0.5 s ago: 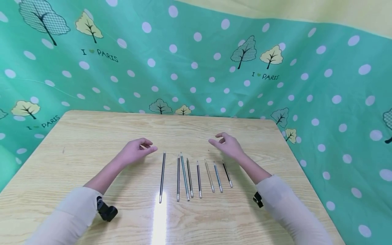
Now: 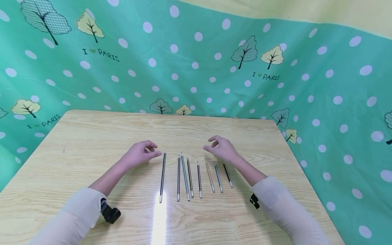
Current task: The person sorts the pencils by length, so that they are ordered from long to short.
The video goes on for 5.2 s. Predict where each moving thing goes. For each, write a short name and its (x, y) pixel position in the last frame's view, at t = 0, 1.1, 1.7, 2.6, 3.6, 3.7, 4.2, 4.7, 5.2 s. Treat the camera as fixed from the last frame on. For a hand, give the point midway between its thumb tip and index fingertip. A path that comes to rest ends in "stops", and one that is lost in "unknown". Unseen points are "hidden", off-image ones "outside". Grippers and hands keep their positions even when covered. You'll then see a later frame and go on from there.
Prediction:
long dark striped pencil: (163, 177) (163, 177) (162, 177) (151, 174) (154, 170) (154, 170) (154, 166) (157, 164) (158, 163)
long teal pencil: (185, 177) (185, 177) (185, 177) (185, 178) (188, 175) (187, 173) (188, 169) (189, 168) (188, 165)
left hand: (155, 151) (162, 158) (162, 158) (159, 157) (159, 151) (158, 150) (156, 146) stops
right hand: (204, 144) (183, 160) (178, 163) (179, 167) (179, 167) (179, 165) (181, 158) (182, 157) (181, 155)

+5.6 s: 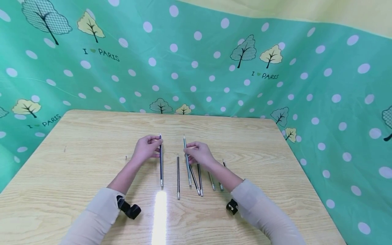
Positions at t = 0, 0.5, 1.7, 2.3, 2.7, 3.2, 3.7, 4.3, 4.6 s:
long dark striped pencil: (161, 161) (167, 160) (172, 158) (172, 159) (172, 159) (172, 158) (168, 155) (162, 145) (157, 138)
left hand: (158, 140) (163, 137) (169, 136) (169, 137) (169, 137) (169, 136) (165, 134) (159, 124) (155, 119)

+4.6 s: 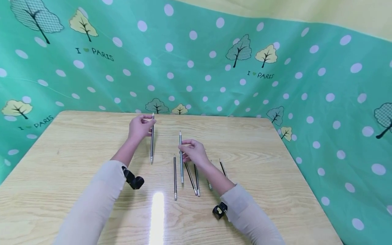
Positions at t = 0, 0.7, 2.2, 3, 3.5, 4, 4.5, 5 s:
long dark striped pencil: (153, 139) (147, 144) (147, 147) (146, 147) stops
long teal pencil: (181, 159) (185, 158) (178, 154) (158, 148) (155, 144) (150, 146) stops
left hand: (151, 119) (144, 128) stops
right hand: (177, 145) (180, 146) (173, 139) (154, 135) (154, 133) (148, 136) stops

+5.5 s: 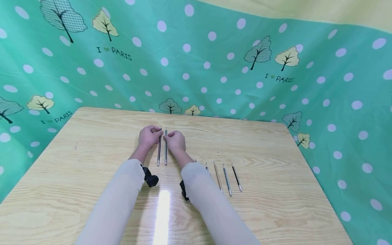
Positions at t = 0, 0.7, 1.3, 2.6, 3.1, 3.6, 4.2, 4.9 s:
long teal pencil: (166, 147) (173, 151) stops
left hand: (158, 131) (157, 131) (157, 132) (163, 139) (176, 155) (184, 168) stops
right hand: (162, 137) (169, 135) (177, 134) (191, 149) (194, 158) (196, 164) (196, 167) (195, 169)

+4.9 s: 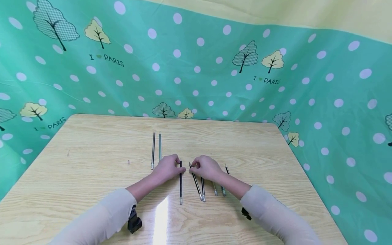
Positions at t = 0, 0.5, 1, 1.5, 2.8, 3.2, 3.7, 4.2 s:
dark striped pencil: (181, 182) (174, 180) (173, 179) (172, 173) (172, 169) (173, 167) stops
shorter black striped pencil: (195, 180) (195, 180) (195, 180) (196, 179) (196, 172) (196, 170) (196, 169) (195, 166)
left hand: (179, 168) (177, 168) (178, 167) (176, 159) (174, 155) (173, 152) stops
right hand: (188, 170) (186, 170) (186, 171) (186, 170) (186, 161) (188, 159) (188, 155) (188, 151)

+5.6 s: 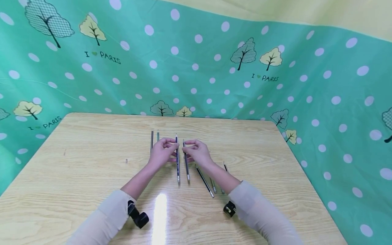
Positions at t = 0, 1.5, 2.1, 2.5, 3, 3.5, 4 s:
dark striped pencil: (178, 160) (178, 159) (177, 158) (174, 153) (170, 147) stops
left hand: (175, 143) (174, 143) (174, 141) (171, 137) (167, 134) stops

